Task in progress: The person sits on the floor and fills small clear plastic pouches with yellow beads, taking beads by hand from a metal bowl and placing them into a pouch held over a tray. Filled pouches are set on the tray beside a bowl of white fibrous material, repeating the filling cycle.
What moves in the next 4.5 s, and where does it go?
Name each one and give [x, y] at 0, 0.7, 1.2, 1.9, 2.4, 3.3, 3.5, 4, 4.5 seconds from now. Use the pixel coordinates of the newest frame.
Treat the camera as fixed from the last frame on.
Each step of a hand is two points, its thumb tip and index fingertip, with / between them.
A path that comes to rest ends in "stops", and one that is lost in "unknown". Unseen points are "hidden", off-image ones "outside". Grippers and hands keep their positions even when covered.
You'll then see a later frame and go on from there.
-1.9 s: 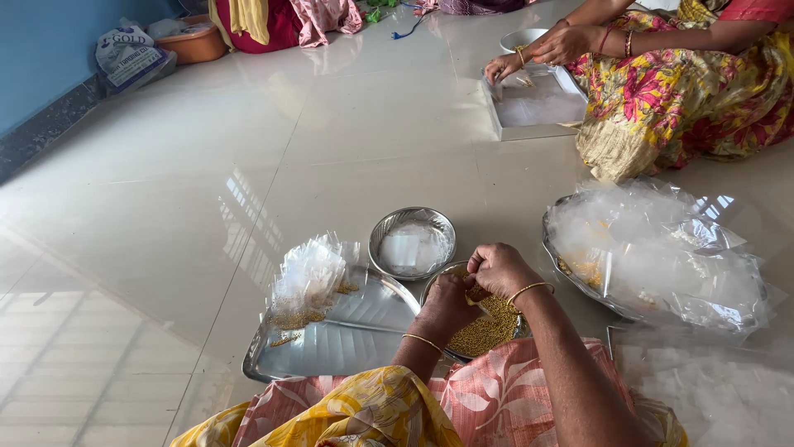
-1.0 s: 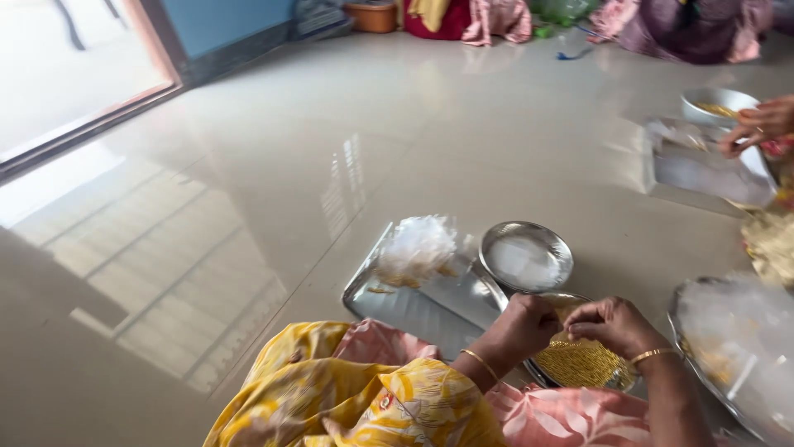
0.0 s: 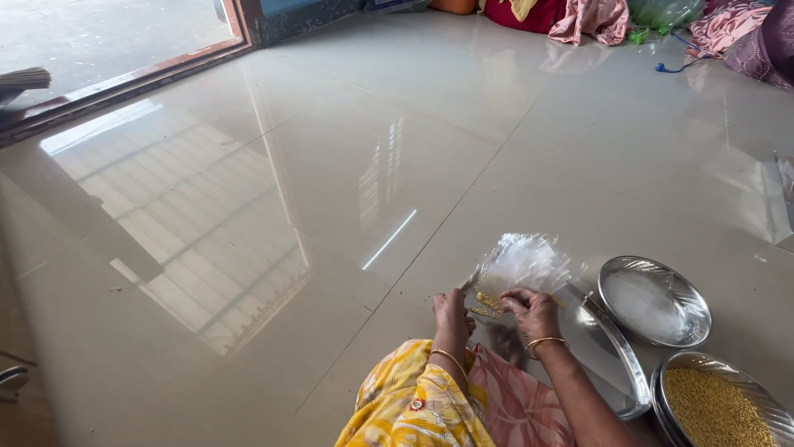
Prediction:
small clear plastic pouch: [493, 302] [548, 337] [499, 303] [491, 302] hidden hidden hidden hidden hidden
small clear plastic pouch: hidden hidden hidden hidden hidden [574, 329] [647, 372] hidden hidden
left hand: [460, 293]/[453, 298] [461, 293]/[455, 301] [460, 292]/[465, 299] [470, 300]/[468, 303] [466, 298]/[449, 276] [466, 297]/[454, 271] [458, 292]/[454, 277] [498, 329]/[495, 330] outside/[526, 436]
right hand: [504, 301]/[501, 296] [562, 333]/[561, 328] [517, 304]/[512, 291] [497, 334]/[532, 290] [507, 316]/[537, 297] [588, 334]/[586, 330] [658, 371]/[654, 365] outside [568, 406]/[589, 373]

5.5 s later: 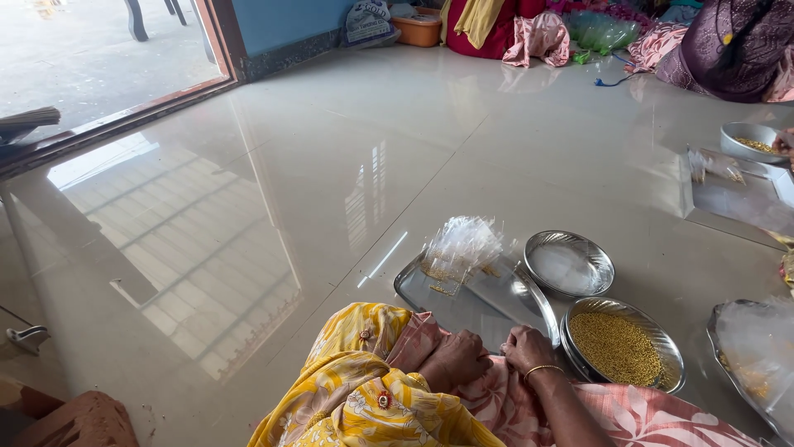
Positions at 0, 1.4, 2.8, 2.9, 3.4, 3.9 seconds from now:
small clear plastic pouch: hidden [492, 336] [517, 353] [517, 351] [522, 352] [519, 360]
left hand: [486, 362]/[476, 356] [483, 330]/[477, 325] [506, 342]/[501, 354] [506, 335]/[505, 347] [507, 336]/[512, 341] [520, 355]/[510, 359]
right hand: [501, 346]/[511, 348] [501, 339]/[508, 325] [533, 356]/[529, 359] [532, 358]/[529, 361] [541, 349]/[541, 369] [524, 367]/[516, 359]

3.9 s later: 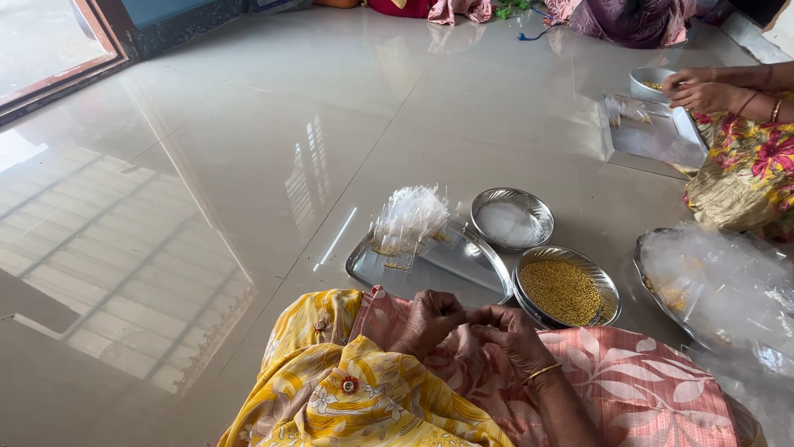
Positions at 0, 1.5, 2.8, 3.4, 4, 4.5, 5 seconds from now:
small clear plastic pouch: [469, 320] [471, 317] [480, 305] [488, 300] [485, 302] [487, 308] [482, 317]
left hand: [470, 316]/[460, 321] [465, 308]/[454, 326] [481, 309]/[461, 307] [483, 305]/[482, 314] [470, 308]/[476, 302] [478, 323]/[481, 318] [484, 317]/[489, 319]
right hand: [474, 327]/[466, 320] [475, 322]/[474, 332] [485, 307]/[491, 326] [495, 302]/[484, 313] [499, 313]/[508, 324] [487, 327]/[494, 327] [551, 318]/[559, 302]

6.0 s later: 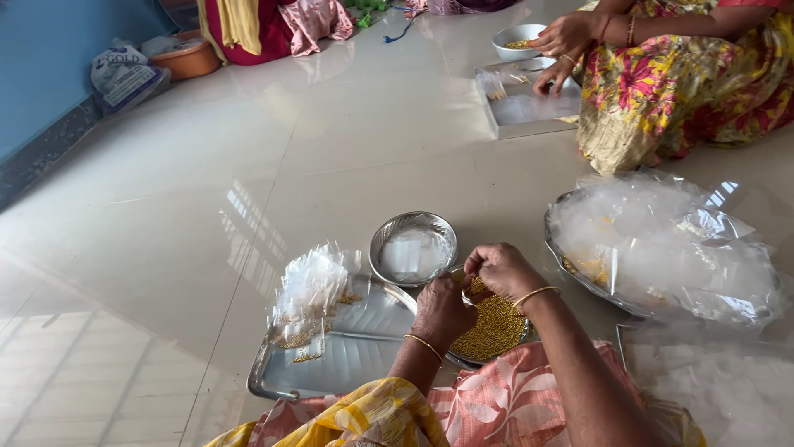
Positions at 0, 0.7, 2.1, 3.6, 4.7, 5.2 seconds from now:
small clear plastic pouch: [471, 298] [468, 299] [425, 307] [425, 324] [405, 333] [322, 323]
left hand: [470, 306]/[460, 291] [458, 301]/[460, 296] [398, 293]/[409, 273] [405, 298]/[404, 293] [264, 333]/[268, 332] [265, 330]/[298, 338]
right hand: [483, 275]/[469, 274] [486, 277]/[478, 275] [448, 291]/[450, 298] [438, 306]/[439, 312] [421, 322]/[418, 319] [330, 317]/[333, 317]

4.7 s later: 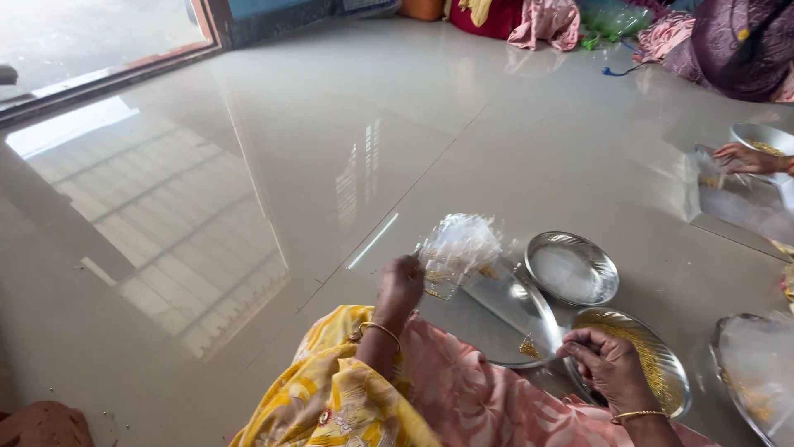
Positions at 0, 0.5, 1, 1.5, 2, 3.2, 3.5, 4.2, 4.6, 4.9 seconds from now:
small clear plastic pouch: [541, 346] [452, 287] [444, 287] [442, 276] [443, 276] hidden hidden hidden hidden hidden
small clear plastic pouch: hidden hidden hidden hidden hidden [567, 268] [580, 271] [535, 408] [510, 403] [501, 398]
left hand: [422, 265]/[422, 267] [407, 262]/[417, 285] [402, 261]/[422, 282] [397, 257]/[424, 276] [397, 256]/[429, 268] [418, 249]/[431, 267] [426, 250]/[436, 268] [515, 394]/[522, 392] [499, 384]/[494, 396] [493, 376]/[492, 377]
right hand: [564, 347]/[561, 343] [463, 287]/[465, 288] [452, 284]/[467, 273] [449, 275]/[463, 263] [450, 283]/[464, 257] [569, 277]/[578, 266] [586, 267]/[591, 266] [550, 403]/[554, 428] [539, 393]/[525, 396] [510, 402]/[508, 400]

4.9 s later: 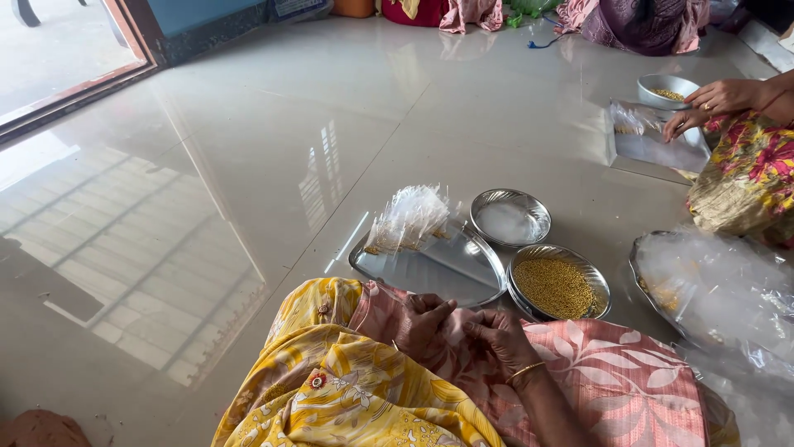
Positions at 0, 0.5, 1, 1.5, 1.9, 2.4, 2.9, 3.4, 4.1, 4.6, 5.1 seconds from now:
small clear plastic pouch: [458, 322] [458, 317] [455, 315] [451, 321] [458, 326] [452, 323] [467, 324] [461, 326] [467, 326] [470, 326] [474, 319]
left hand: [448, 304]/[448, 307] [445, 299]/[444, 308] [444, 298]/[441, 312] [447, 294]/[453, 308] [450, 301]/[451, 310] [453, 304]/[444, 320] [450, 296]/[454, 316] [451, 307]/[451, 320] [461, 316]/[460, 319] [464, 318]/[465, 323] [467, 319]/[464, 327]
right hand: [466, 323]/[464, 323] [472, 305]/[471, 319] [469, 300]/[458, 314] [465, 310]/[468, 319] [471, 303]/[476, 324] [461, 314]/[459, 324] [477, 303]/[478, 319] [472, 311]/[468, 309] [493, 306]/[479, 303] [494, 316]/[482, 310] [497, 310]/[481, 304]

